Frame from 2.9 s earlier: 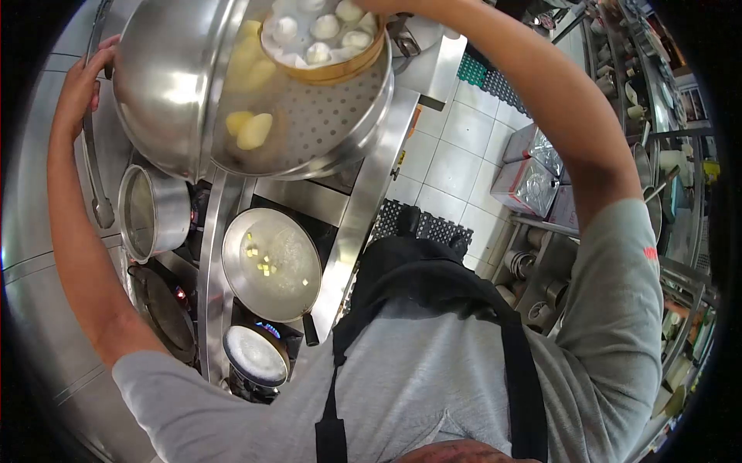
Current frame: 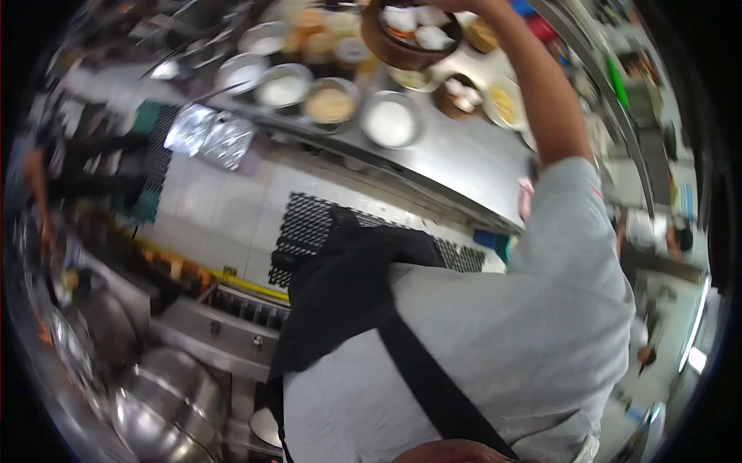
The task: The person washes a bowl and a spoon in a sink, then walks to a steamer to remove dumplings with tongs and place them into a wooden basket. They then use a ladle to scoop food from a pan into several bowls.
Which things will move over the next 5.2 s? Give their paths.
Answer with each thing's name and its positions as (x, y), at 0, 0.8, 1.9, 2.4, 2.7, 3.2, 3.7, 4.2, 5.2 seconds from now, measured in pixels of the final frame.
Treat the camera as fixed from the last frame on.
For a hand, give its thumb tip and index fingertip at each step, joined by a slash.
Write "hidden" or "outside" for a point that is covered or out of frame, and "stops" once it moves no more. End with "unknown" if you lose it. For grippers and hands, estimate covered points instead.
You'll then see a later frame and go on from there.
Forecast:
domed steel steamer lid: (151, 419) outside (167, 437) (151, 425) (159, 428) (162, 435) (168, 425) outside (185, 448)
dark bamboo basket of white dumplings: (412, 30) (146, 443) hidden hidden hidden hidden hidden (173, 445) hidden
dark bamboo basket of white dumplings: (459, 96) (459, 96) (459, 96) (459, 96) (458, 94) (470, 91) (202, 223) (134, 440) (166, 438)
left hand: (126, 448)/(129, 453) outside outside (138, 453)/(142, 459) (137, 459)/outside outside outside outside outside
right hand: outside (125, 438)/(123, 429) (137, 379)/(133, 366) (455, 63)/(455, 58) (463, 76)/(459, 73) (471, 65)/(469, 66) (190, 146)/(184, 136) (111, 426)/(109, 417) (139, 418)/(136, 411)

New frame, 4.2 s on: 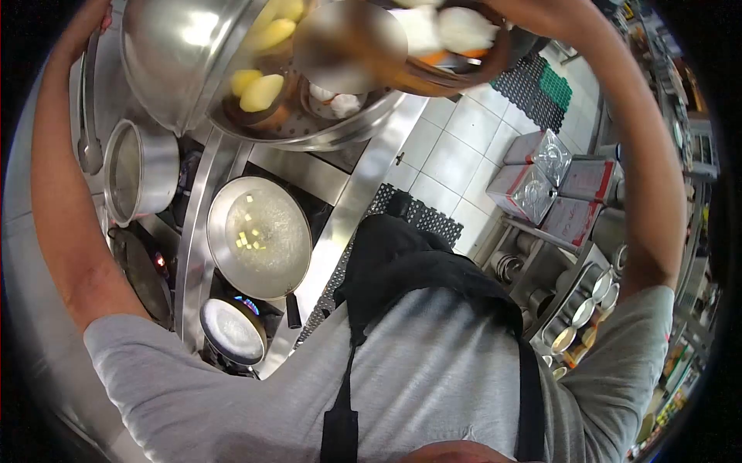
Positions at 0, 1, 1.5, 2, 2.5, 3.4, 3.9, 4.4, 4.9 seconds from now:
domed steel steamer lid: (185, 56) (238, 46) (334, 16) (328, 63) stops
long metal tongs: (89, 81) (97, 73) outside (688, 288) (649, 274) hidden hidden hidden hidden
dark bamboo basket of white dumplings: (441, 41) (338, 76) hidden hidden hidden hidden hidden hidden hidden
bamboo basket of four round buns: hidden hidden hidden (414, 456) (414, 456) (414, 456) (414, 456) (405, 460) outside
left hand: outside outside outside (700, 291)/(696, 280) (641, 286)/(644, 278) (423, 459)/(423, 458) (420, 449)/(420, 441) (409, 461)/(412, 454) outside
right hand: outside (410, 47)/(414, 42) (577, 265)/(575, 251) (574, 371)/(577, 360) (502, 410)/(498, 408) (358, 451)/(354, 447) outside/(326, 462) outside/(312, 459) outside

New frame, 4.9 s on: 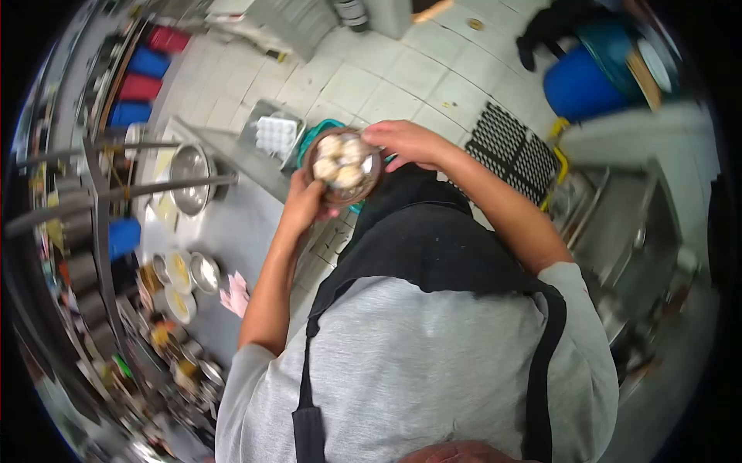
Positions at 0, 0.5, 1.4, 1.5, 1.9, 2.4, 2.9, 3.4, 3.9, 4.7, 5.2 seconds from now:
bamboo basket of four round buns: (341, 164) (279, 46) outside outside hidden hidden hidden hidden hidden hidden hidden
long metal ladle with wooden handle: (476, 397) (476, 397) (476, 397) (476, 397) (476, 397) (476, 397) (476, 397) (486, 392) (478, 384) (467, 369) (467, 369)
left hand: (321, 183)/(318, 169) (287, 80)/(286, 84) (386, 66)/(395, 71) (396, 42)/(402, 50) (480, 74)/(487, 74) (518, 244)/(522, 244) (520, 283)/(516, 284) (526, 291)/(525, 295) (512, 293)/(515, 289) (473, 179)/(469, 168) (476, 199)/(470, 185)
right hand: (367, 138)/(365, 138) (313, 44)/(315, 49) (195, 2)/(197, 9) (191, 15)/(194, 21) (309, 81)/(315, 86) (328, 115)/(325, 111) (391, 299)/(386, 300) (455, 388)/(458, 398) (460, 386)/(459, 395) (402, 396)/(406, 393) (407, 399)/(410, 396)

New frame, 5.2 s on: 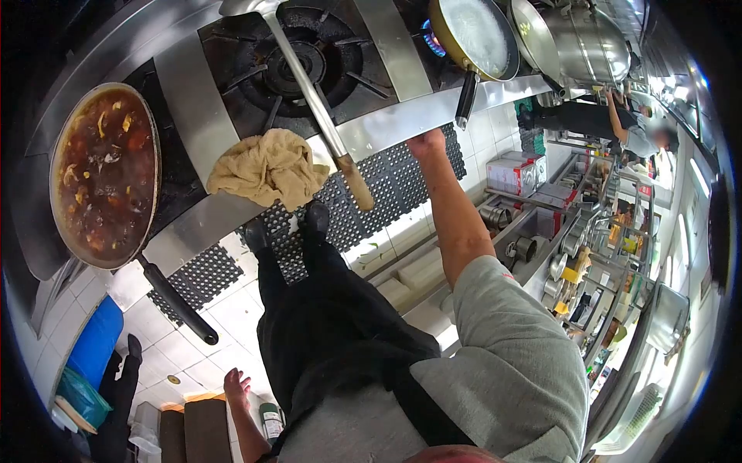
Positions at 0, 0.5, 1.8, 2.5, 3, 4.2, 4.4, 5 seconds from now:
long metal ladle with wooden handle: (308, 93) (305, 74) (173, 184) (168, 197) (167, 215) (182, 239) (183, 226) (186, 174)
left hand: (234, 369)/(235, 368) (223, 359)/(226, 355) (164, 312)/(175, 317) (166, 311)/(179, 311) (165, 312)/(179, 314) (168, 312)/(180, 309) (167, 312)/(178, 313) (166, 314)/(178, 315)
right hand: (428, 115)/(420, 110) (330, 182)/(348, 156) (212, 298)/(211, 282) (205, 311)/(206, 298) (207, 335)/(213, 325) (206, 376)/(199, 368) (215, 379)/(209, 357) (232, 327)/(222, 303)

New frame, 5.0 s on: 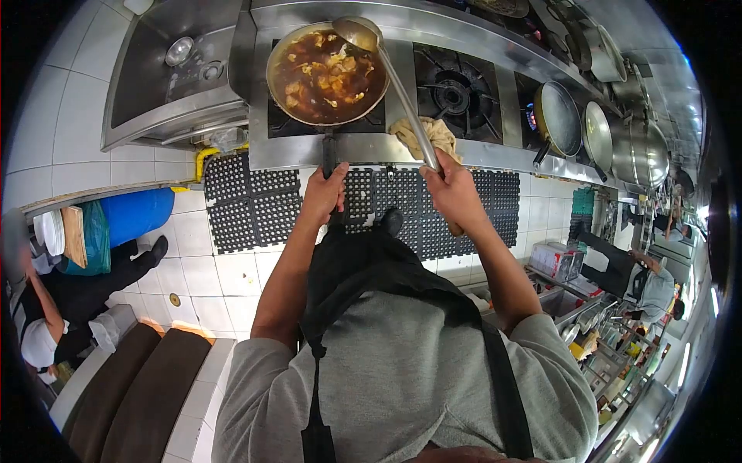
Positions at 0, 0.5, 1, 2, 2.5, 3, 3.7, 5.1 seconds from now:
long metal ladle with wooden handle: (406, 106) (372, 113) (365, 116) (371, 97) (357, 111) (399, 90) (391, 114) (415, 114)
right hand: (425, 170)/(421, 160) (390, 164)/(391, 165) (391, 167)/(385, 166) (387, 158)/(392, 151) (402, 170)/(405, 152) (434, 143)/(439, 121) (427, 163)/(423, 165) (446, 158)/(441, 159)

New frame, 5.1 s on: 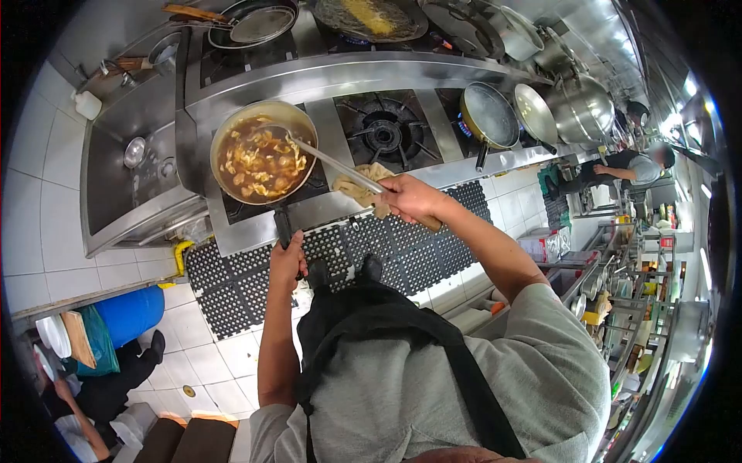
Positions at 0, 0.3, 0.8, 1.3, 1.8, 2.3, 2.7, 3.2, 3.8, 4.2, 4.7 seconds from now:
long metal ladle with wooden handle: (342, 169) (340, 178) (326, 161) (335, 164) (331, 193) (320, 165) (310, 180) (295, 189) (296, 179) (300, 184) (306, 200)
right hand: (380, 199)/(378, 201) (380, 208)/(379, 214) (375, 205)/(374, 190) (376, 196)/(378, 200) (371, 213)/(373, 225) (364, 222)/(369, 218) (337, 222)/(340, 226) (321, 224)/(328, 237) (331, 231)/(336, 223) (336, 223)/(342, 214) (341, 229)/(337, 238)

